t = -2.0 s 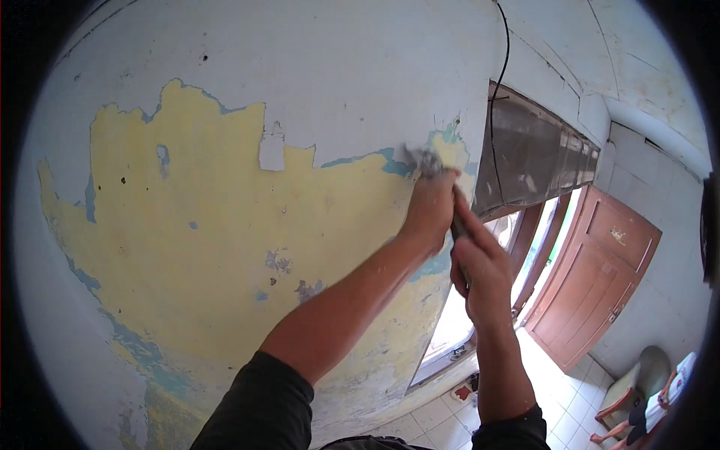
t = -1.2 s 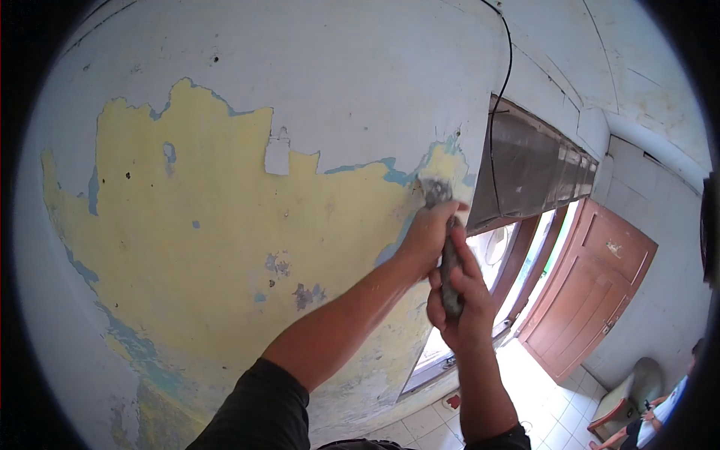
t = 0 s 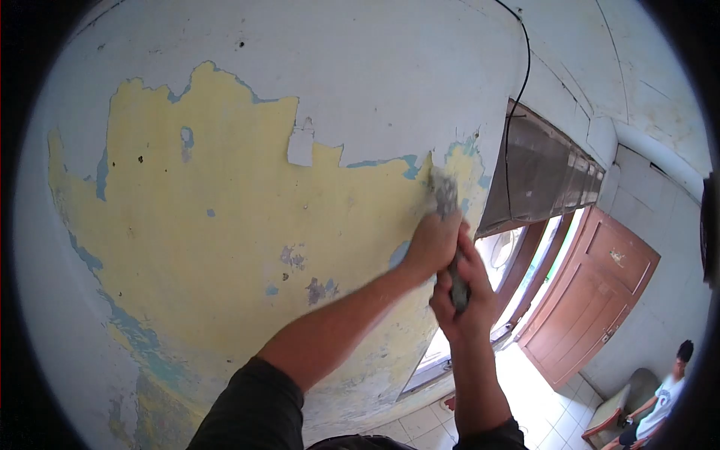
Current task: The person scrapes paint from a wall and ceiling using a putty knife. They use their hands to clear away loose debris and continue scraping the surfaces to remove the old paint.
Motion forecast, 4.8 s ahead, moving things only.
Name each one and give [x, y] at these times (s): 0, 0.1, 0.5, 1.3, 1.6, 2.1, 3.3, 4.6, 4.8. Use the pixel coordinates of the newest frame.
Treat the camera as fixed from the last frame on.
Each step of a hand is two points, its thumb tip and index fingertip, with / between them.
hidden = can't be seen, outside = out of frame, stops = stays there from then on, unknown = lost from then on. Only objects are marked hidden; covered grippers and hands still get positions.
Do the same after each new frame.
metal putty knife with dark handle: [450, 227] [465, 200] [475, 183] [441, 242] [448, 215] [448, 210] [476, 185] [494, 205] [471, 244]
left hand: [463, 210]/[466, 226] [471, 196]/[474, 214] [481, 179]/[481, 199] [449, 222]/[455, 225] [457, 203]/[462, 214] [463, 191]/[464, 190] [486, 176]/[492, 191] [498, 193]/[500, 209] [481, 228]/[481, 240]
right hand: [472, 259]/[458, 230] [484, 238]/[470, 208] [493, 215]/[480, 185] [458, 277]/[446, 239] [467, 255]/[453, 219] [470, 236]/[457, 202] [499, 212]/[484, 184] [515, 232]/[500, 202] [491, 270]/[478, 246]

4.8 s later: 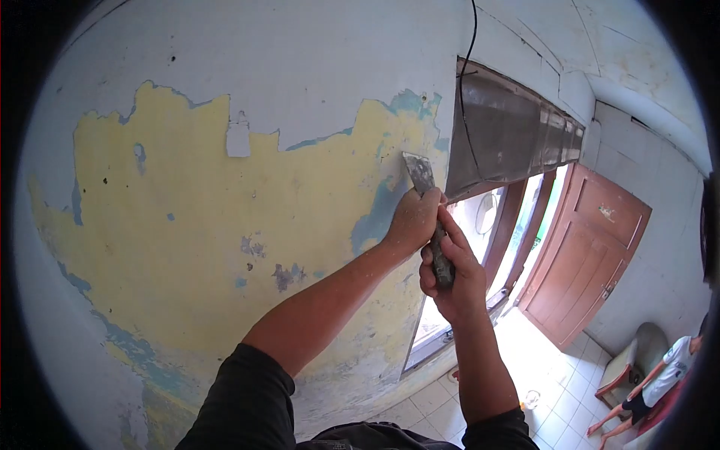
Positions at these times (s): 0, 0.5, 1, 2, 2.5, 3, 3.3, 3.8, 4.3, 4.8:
metal putty knife with dark handle: [431, 209] [446, 180] [449, 180] [457, 136] [452, 182] [460, 168] [457, 153] [465, 169] [464, 207] [462, 162]
left hand: [439, 191]/[443, 204] [453, 168]/[450, 186] [453, 163]/[452, 175] [464, 126]/[464, 139] [463, 175]/[460, 190] [469, 164]/[469, 181] [466, 150]/[468, 167] [473, 158]/[471, 173] [471, 193]/[471, 207] [474, 157]/[474, 174]
right hand: [451, 234]/[439, 210] [468, 202]/[456, 178] [469, 193]/[457, 168] [473, 169]/[470, 142] [461, 221]/[466, 190] [472, 212]/[476, 180] [469, 199]/[473, 169] [476, 201]/[479, 172] [474, 237]/[477, 208] [479, 201]/[481, 172]

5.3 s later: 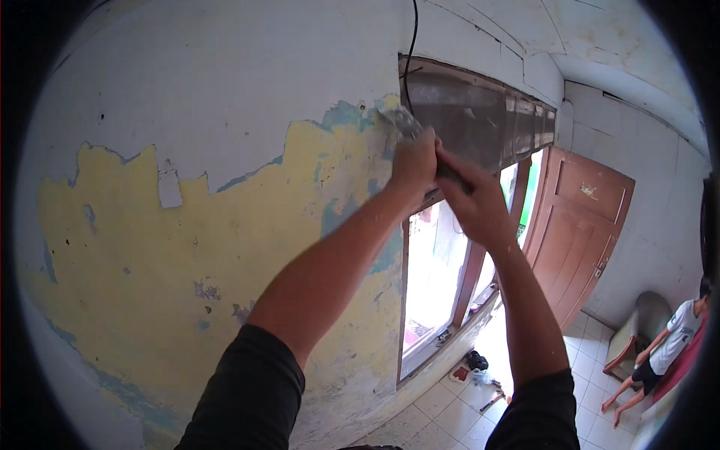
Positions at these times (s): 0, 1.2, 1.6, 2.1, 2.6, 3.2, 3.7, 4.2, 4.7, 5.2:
metal putty knife with dark handle: [422, 146] [369, 284] [372, 285] [385, 232] [389, 264] [378, 314] [389, 286] [402, 293] [411, 261] [397, 250]
left hand: [432, 139]/[437, 154] [382, 266]/[388, 280] [386, 267]/[392, 278] [399, 217]/[407, 229] [397, 257]/[405, 252] [389, 303]/[395, 299] [400, 278]/[404, 277] [414, 273]/[419, 277] [422, 252]/[426, 254] [407, 238]/[414, 241]
right hand: [443, 188]/[439, 154] [376, 325]/[380, 288] [381, 324]/[384, 291] [392, 281]/[396, 244] [392, 316]/[399, 281] [384, 352]/[389, 324] [390, 333]/[396, 303] [411, 326]/[413, 299] [422, 304]/[421, 276] [406, 300]/[408, 265]

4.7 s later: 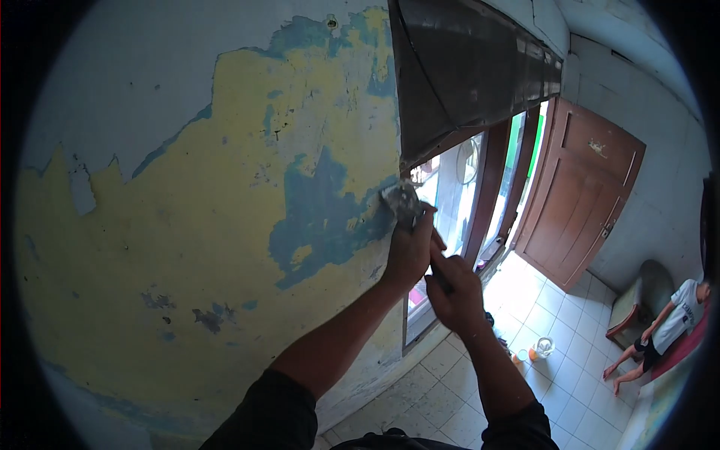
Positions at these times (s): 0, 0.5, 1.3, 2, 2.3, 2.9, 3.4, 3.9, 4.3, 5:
metal putty knife with dark handle: [416, 228] [398, 218] [317, 297] [315, 305] [316, 312] [301, 286] [312, 288] [316, 279] [320, 280] [326, 272]
left hand: [430, 217]/[435, 218] [410, 202]/[420, 204] [328, 287]/[343, 271] [326, 284]/[341, 269] [328, 290]/[344, 273] [308, 278]/[329, 259] [330, 268]/[345, 247] [335, 266]/[351, 247] [337, 255]/[355, 234] [338, 242]/[355, 221]
right hand: [431, 283]/[430, 249] [412, 284]/[414, 239] [328, 361]/[332, 318] [328, 359]/[331, 312] [329, 364]/[332, 316] [311, 367]/[317, 312] [331, 361]/[336, 299] [333, 361]/[338, 294] [334, 357]/[338, 288] [335, 343]/[341, 271]

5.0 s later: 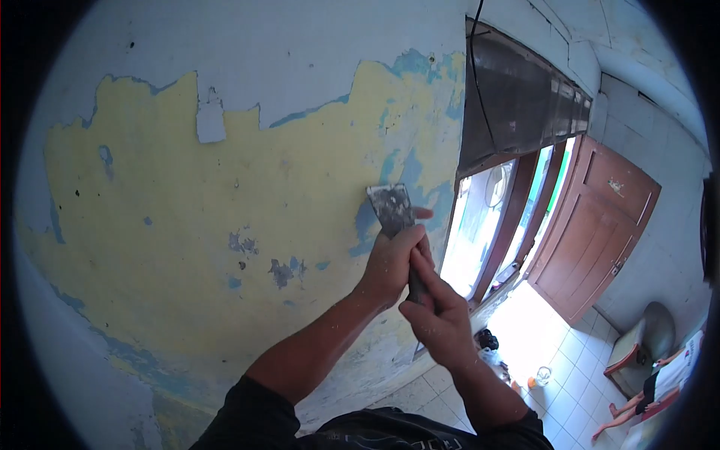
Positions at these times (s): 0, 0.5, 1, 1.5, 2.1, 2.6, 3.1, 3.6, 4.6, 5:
metal putty knife with dark handle: [403, 238] [416, 176] [411, 241] [411, 257] [416, 220] [414, 258] [421, 215] [422, 247] [400, 284] [409, 275]
left hand: [417, 216]/[426, 206] [429, 173]/[439, 170] [427, 236]/[434, 226] [425, 248]/[431, 239] [429, 218]/[437, 210] [429, 245]/[434, 234] [436, 215]/[441, 206] [437, 236]/[440, 225] [410, 265]/[420, 262] [420, 256]/[424, 262]
right hand: [403, 294]/[414, 239] [417, 247]/[426, 197] [416, 295]/[420, 257] [417, 311]/[421, 271] [418, 279]/[424, 238] [420, 308]/[426, 266] [425, 274]/[430, 234] [427, 293]/[431, 252] [409, 312]/[412, 284] [418, 302]/[420, 274]

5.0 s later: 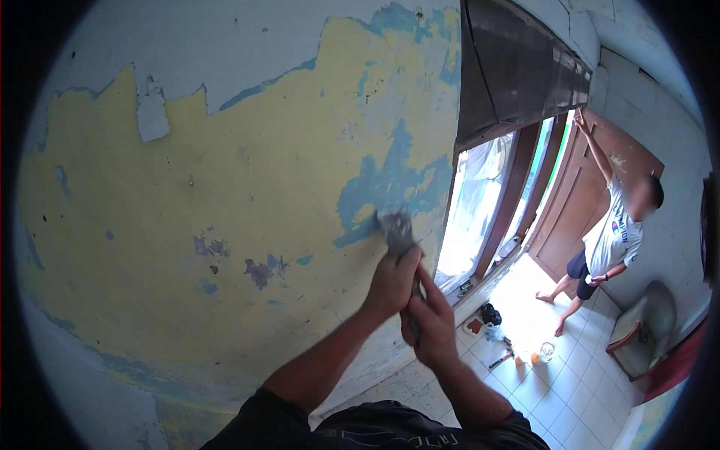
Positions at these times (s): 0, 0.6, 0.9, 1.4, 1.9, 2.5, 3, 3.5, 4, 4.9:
metal putty knife with dark handle: [404, 264] [419, 259] [426, 245] [424, 260] [429, 270] [366, 218] [364, 178] [301, 189] [198, 144] [53, 138]
left hand: [416, 243]/[421, 249] [431, 239]/[426, 251] [435, 237]/[432, 254] [433, 248]/[431, 264] [439, 253]/[439, 267] [375, 205]/[377, 227] [370, 167]/[375, 193] [309, 164]/[323, 189] [206, 186]/[186, 168] [79, 115]/[63, 125]
right hand: [414, 297]/[416, 263] [429, 294]/[429, 261] [436, 284]/[435, 252] [432, 293]/[433, 262] [437, 301]/[439, 270] [365, 256]/[377, 225] [362, 223]/[371, 189] [315, 247]/[315, 193] [244, 190]/[203, 149] unknown

